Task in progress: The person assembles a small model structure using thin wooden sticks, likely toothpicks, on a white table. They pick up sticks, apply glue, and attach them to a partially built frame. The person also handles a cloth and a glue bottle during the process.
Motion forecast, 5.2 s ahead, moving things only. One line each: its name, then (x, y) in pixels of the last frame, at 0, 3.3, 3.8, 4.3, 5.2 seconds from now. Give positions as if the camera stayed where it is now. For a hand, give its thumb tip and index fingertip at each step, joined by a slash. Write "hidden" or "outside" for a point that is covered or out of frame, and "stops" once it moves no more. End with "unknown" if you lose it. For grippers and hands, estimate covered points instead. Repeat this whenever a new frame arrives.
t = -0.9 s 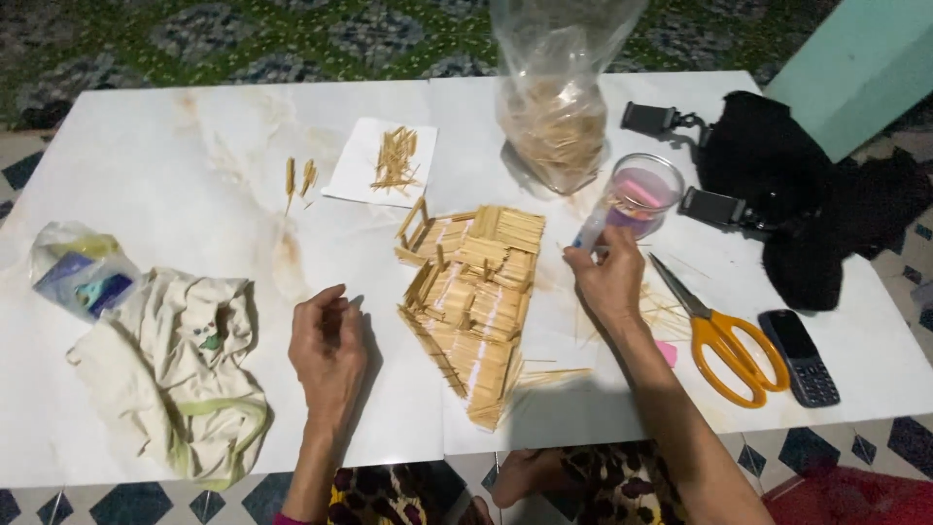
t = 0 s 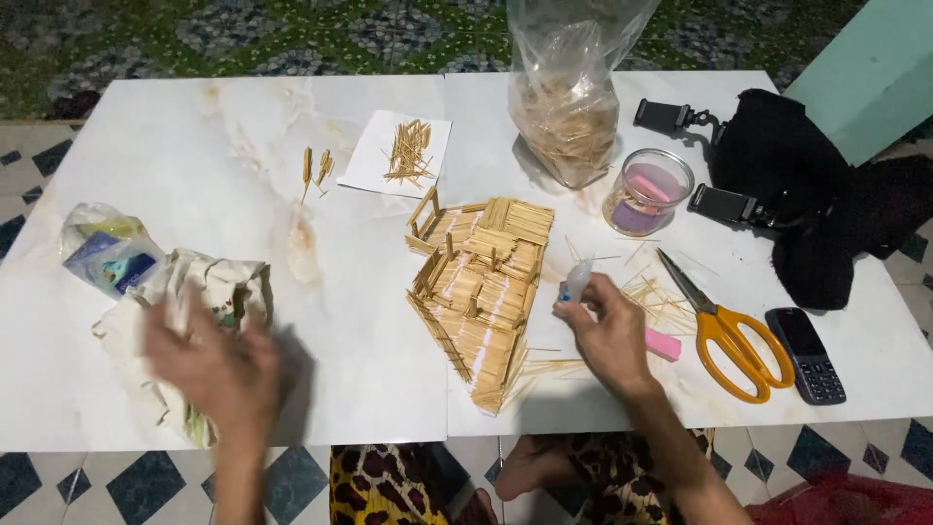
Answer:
cream cloth with green trim: (187, 328) hidden (562, 501) (564, 494) (302, 329)
right hand: (558, 304)/(562, 286) (621, 463)/(594, 484) (553, 452)/(546, 452) (588, 494)/(598, 499) (592, 368)/(585, 380)

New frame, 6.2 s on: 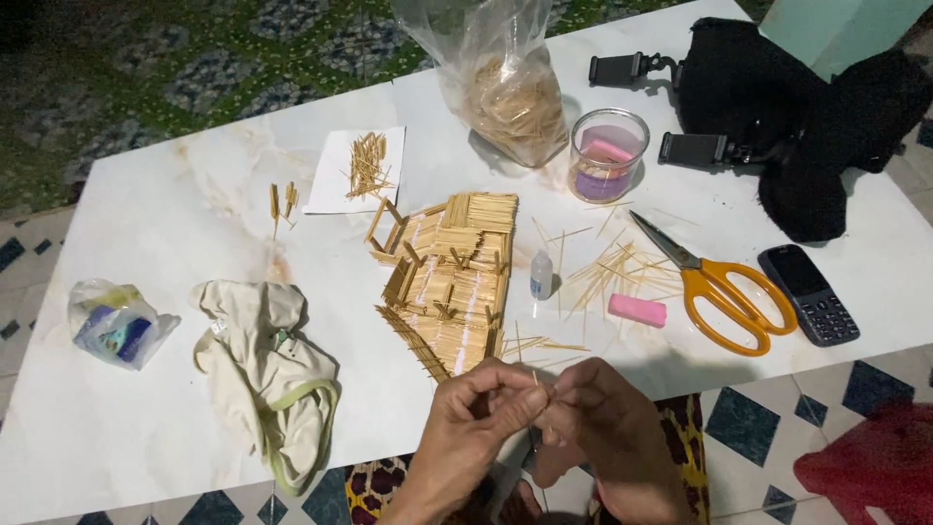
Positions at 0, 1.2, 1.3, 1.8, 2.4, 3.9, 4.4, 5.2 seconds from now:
thin wooden toothpick: (536, 381) (478, 254) (480, 252) (479, 251) hidden hidden hidden hidden
thin wooden toothpick: hidden hidden hidden hidden hidden hidden (427, 250) (449, 247)
left hand: (545, 399)/(543, 397) (470, 258)/(462, 253) (475, 260)/(460, 254) (471, 261)/(463, 251) (565, 366)/(595, 361) (409, 299)/(419, 276) (432, 258)/(426, 238) (446, 256)/(446, 255)
right hand: (545, 408)/(563, 399) (660, 419)/(652, 424) (661, 421)/(654, 423) (658, 424)/(653, 423) (640, 434)/(651, 433) (661, 424)/(652, 428) (681, 445)/(663, 430) (656, 419)/(644, 426)

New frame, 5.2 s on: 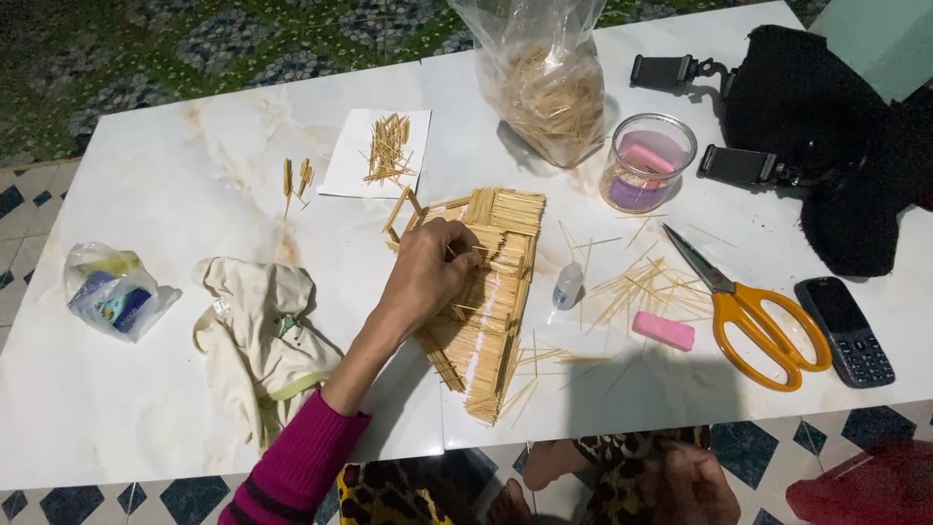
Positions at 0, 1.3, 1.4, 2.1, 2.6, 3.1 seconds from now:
left hand: (473, 258)/(474, 258) (474, 264)/(477, 230) (475, 266)/(478, 229) (450, 322)/(444, 283) (458, 314)/(450, 274) (455, 316)/(451, 276)
right hand: (677, 450)/(663, 455) (674, 446)/(662, 453) (674, 446)/(663, 450) (694, 460)/(692, 475) (679, 447)/(668, 458) (681, 470)/(681, 465)

